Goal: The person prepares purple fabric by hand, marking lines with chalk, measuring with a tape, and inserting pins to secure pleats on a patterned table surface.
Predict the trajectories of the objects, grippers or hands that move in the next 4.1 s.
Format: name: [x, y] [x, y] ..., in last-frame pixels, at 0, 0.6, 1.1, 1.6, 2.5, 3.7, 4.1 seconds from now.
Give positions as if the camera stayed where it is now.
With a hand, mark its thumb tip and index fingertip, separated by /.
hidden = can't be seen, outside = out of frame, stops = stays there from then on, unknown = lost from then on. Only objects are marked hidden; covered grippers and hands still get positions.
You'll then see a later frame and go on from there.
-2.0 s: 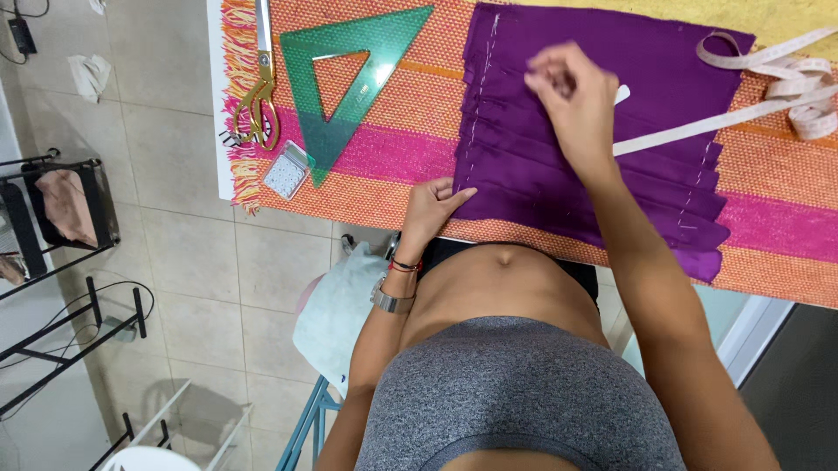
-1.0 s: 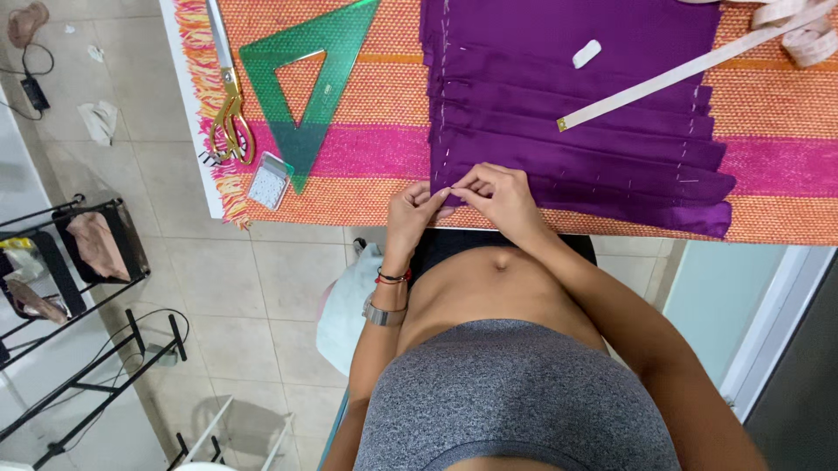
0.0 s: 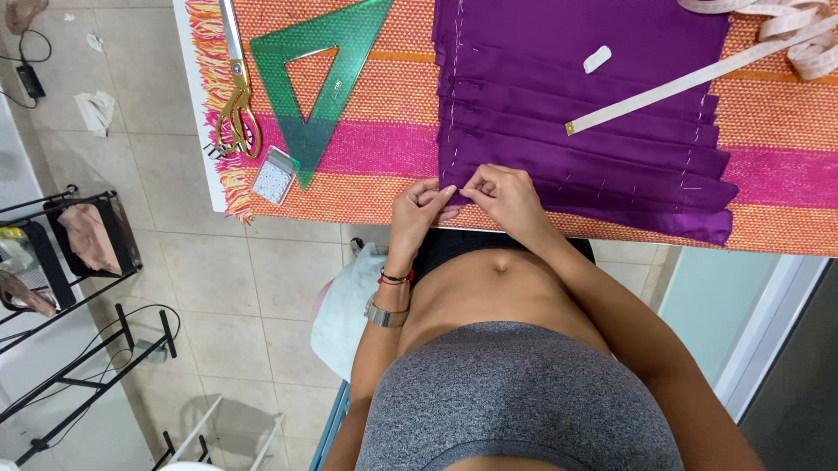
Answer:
pale pink measuring tape: [783, 37] [783, 37] [783, 37] [783, 37] [784, 34] [749, 44] outside
left hand: [455, 190]/[451, 183] [449, 190]/[455, 190] [449, 190]/[456, 185] [477, 107]/[469, 71] [371, 74]/[336, 36] [536, 159]/[545, 159] [445, 212]/[460, 220]
right hand: [467, 194]/[467, 190] [471, 195]/[468, 187] [468, 192]/[466, 187] [472, 185]/[471, 186] [601, 125]/[603, 119] [578, 139]/[585, 130] outside

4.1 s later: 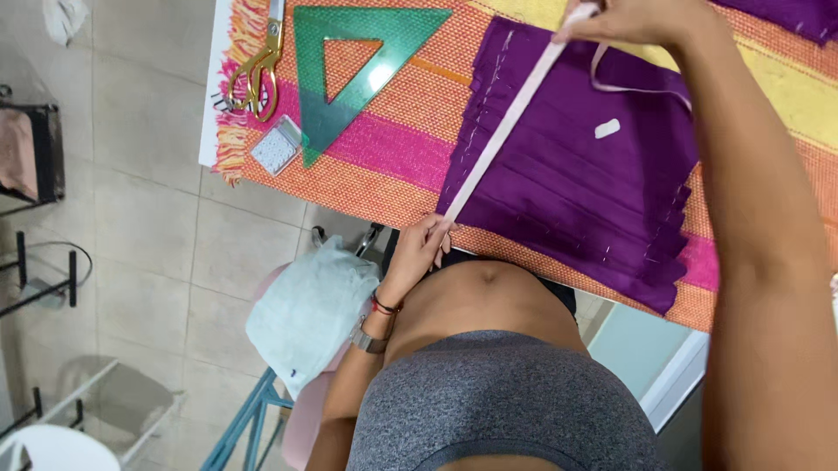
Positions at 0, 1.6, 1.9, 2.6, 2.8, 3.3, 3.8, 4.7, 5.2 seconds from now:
pale pink measuring tape: [574, 24] hidden hidden [533, 27] [621, 48] stops
white tailor's chalk: [606, 128] [606, 128] [606, 128] [606, 128] [606, 128] [613, 132] [476, 144] [480, 129] [482, 119]
left hand: [448, 222]/[458, 233] [505, 239]/[516, 201] [528, 222]/[524, 165] [528, 220]/[522, 166] [528, 217]/[522, 164] [528, 217]/[523, 165] [527, 219]/[523, 167] [521, 197]/[501, 150] [525, 183]/[504, 142]

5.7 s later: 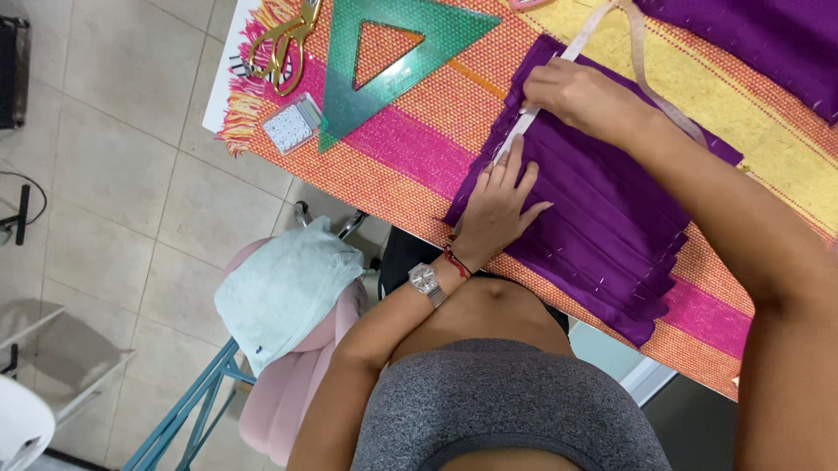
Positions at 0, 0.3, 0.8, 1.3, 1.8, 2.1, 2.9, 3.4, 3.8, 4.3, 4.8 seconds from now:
pale pink measuring tape: [644, 85] [644, 85] [644, 85] [644, 85] [524, 112] [528, 116] [524, 129] [531, 139] stops
white tailor's chalk: [524, 111] [521, 119] [548, 116] [580, 113] [516, 189] [514, 190] [511, 192] [480, 205] [473, 202] [501, 149] [501, 214]
left hand: [554, 203]/[532, 163] [558, 196]/[539, 144] [561, 189]/[533, 149] [561, 184]/[553, 132] [514, 291]/[512, 237] [515, 287]/[501, 236] [536, 268]/[514, 219] [546, 253]/[515, 203] [541, 246]/[514, 202] [542, 242]/[510, 200] [489, 165]/[508, 138]
right hand: [530, 106]/[535, 110] [523, 117]/[525, 115] [552, 83]/[544, 86] [583, 114]/[588, 112] [516, 176]/[520, 177] [511, 179]/[515, 175] [509, 182]/[515, 179] [488, 195]/[486, 192] [479, 193]/[485, 192] [512, 137]/[517, 134] [501, 215]/[506, 215]

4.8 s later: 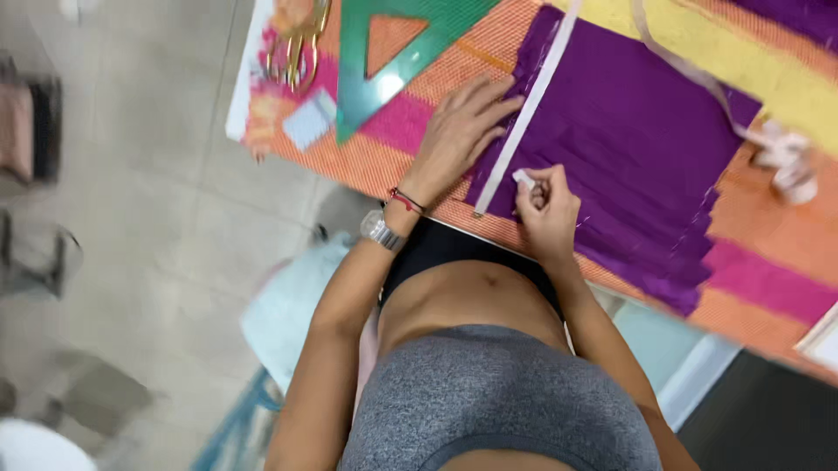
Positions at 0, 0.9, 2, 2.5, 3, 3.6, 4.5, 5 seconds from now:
pale pink measuring tape: [661, 55] [661, 55] [661, 55] [661, 55] [661, 55] [661, 55] [661, 55] [769, 134]
white tailor's chalk: [522, 178] [489, 189] [516, 169] [499, 163] [519, 142] [518, 129] [557, 127] [751, 140]
left hand: [505, 130]/[522, 98] [518, 167]/[551, 132] [479, 196]/[504, 180] [491, 201]/[503, 177] [488, 197]/[504, 175] [504, 183]/[518, 157] [432, 146]/[440, 111] [434, 146]/[441, 113]
right hand: [523, 183]/[527, 182] [486, 190]/[482, 207] [515, 170]/[520, 163] [498, 172]/[500, 172] [518, 147]/[519, 150] [514, 135]/[517, 139] [568, 128]/[570, 124] [777, 142]/[752, 139]

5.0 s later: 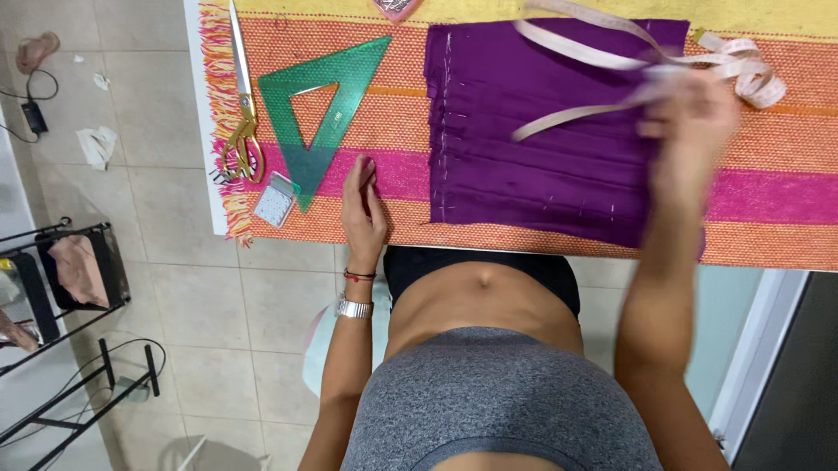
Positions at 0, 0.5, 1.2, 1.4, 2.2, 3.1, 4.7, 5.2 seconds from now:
pale pink measuring tape: [655, 72] [752, 86] [782, 113] [779, 114] [786, 109] stops
white tailor's chalk: [659, 75] [713, 109] [774, 146] [773, 146] [764, 147] stops
left hand: [370, 187]/[362, 159] [369, 186]/[358, 159] [374, 182]/[364, 156] [371, 185]/[359, 157] [461, 211]/[442, 221] [453, 202]/[432, 196] [443, 196]/[424, 179] [445, 195]/[427, 177]
right hand: [674, 73]/[661, 73] outside [785, 144]/[785, 154] [776, 142]/[783, 154] [676, 220]/[694, 232] [680, 228]/[712, 209] [702, 211]/[707, 200] [667, 220]/[677, 205]

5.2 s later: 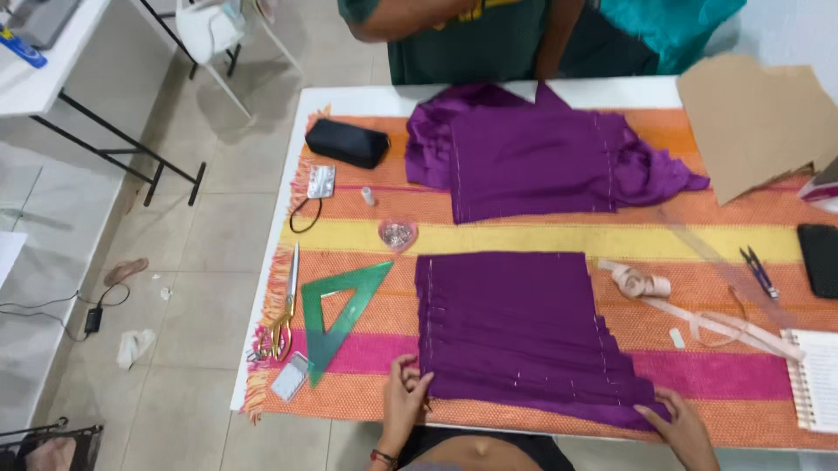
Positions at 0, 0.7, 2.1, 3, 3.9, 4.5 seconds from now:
purple pleated fabric panel: [517, 335] [514, 328] [515, 320] [522, 319] [526, 310] [519, 318]
left hand: [431, 380]/[417, 366] [425, 382]/[410, 371] [461, 287]/[444, 263] [493, 265]/[485, 240] [448, 247]/[435, 229] [456, 291]/[444, 268]
right hand: [641, 414]/[645, 399] [654, 414]/[660, 395] [552, 293]/[570, 273] [569, 261]/[576, 255] [574, 286]/[572, 282] [526, 306]/[541, 274]

